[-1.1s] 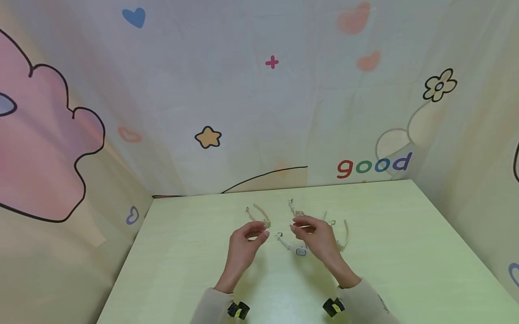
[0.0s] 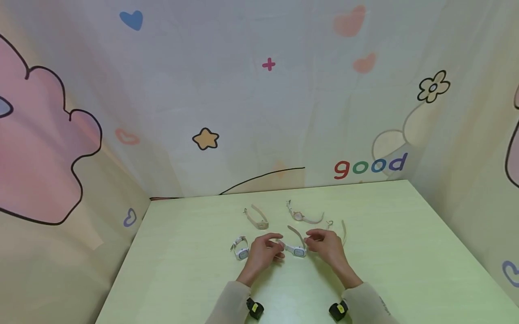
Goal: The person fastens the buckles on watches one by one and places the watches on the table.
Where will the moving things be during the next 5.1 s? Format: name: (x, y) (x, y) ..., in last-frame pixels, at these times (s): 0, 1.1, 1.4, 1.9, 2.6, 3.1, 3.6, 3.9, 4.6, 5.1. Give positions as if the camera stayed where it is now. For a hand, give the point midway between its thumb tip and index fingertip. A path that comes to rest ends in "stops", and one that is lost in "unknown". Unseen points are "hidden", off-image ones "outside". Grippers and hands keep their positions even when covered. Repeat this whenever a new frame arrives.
white watch with rectangular face and tan-lined strap: (297, 248) (297, 249) (298, 249) (298, 249) (297, 250) (295, 242) (293, 236) (292, 235) (291, 231) (289, 230)
left hand: (284, 235) (288, 241) (289, 241) (284, 237) (286, 229) (283, 220) (280, 215) (280, 214) stops
right hand: (306, 232) (304, 237) (306, 237) (305, 237) (303, 229) (301, 221) (300, 216) (300, 215) (300, 216) (297, 220)

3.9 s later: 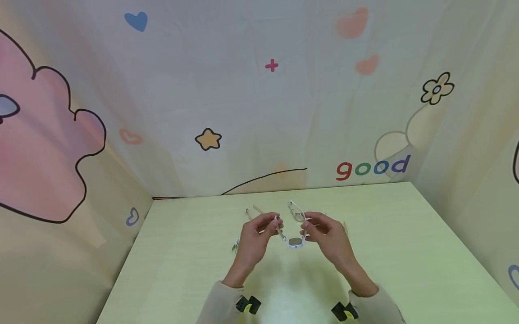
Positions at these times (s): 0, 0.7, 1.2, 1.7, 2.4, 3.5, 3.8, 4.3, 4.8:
right hand: (302, 216) (301, 217) (299, 221) (298, 224) (299, 222) (294, 227) stops

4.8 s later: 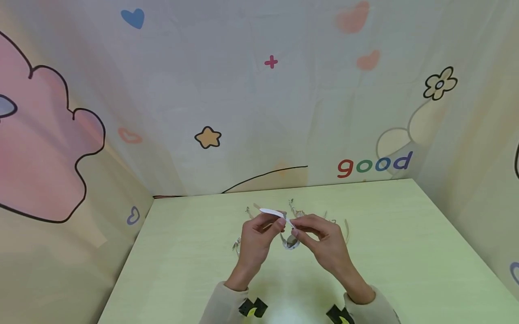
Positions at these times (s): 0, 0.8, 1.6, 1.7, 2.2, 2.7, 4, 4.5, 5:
left hand: (286, 215) (289, 218) (292, 219) (292, 220) (292, 221) (291, 220) (292, 222) stops

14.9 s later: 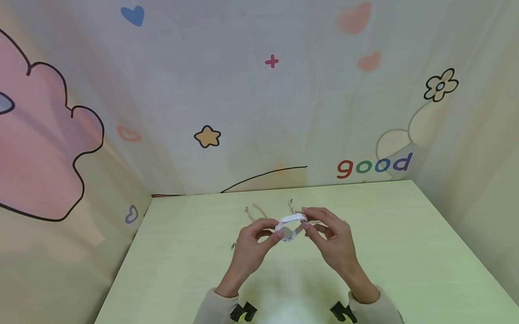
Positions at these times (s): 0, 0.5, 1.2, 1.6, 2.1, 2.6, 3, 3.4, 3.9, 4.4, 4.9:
white watch with rectangular face and tan-lined strap: (290, 227) (290, 230) (286, 231) (285, 231) (282, 233) (281, 235) (283, 233) stops
right hand: (302, 216) (298, 222) (296, 224) stops

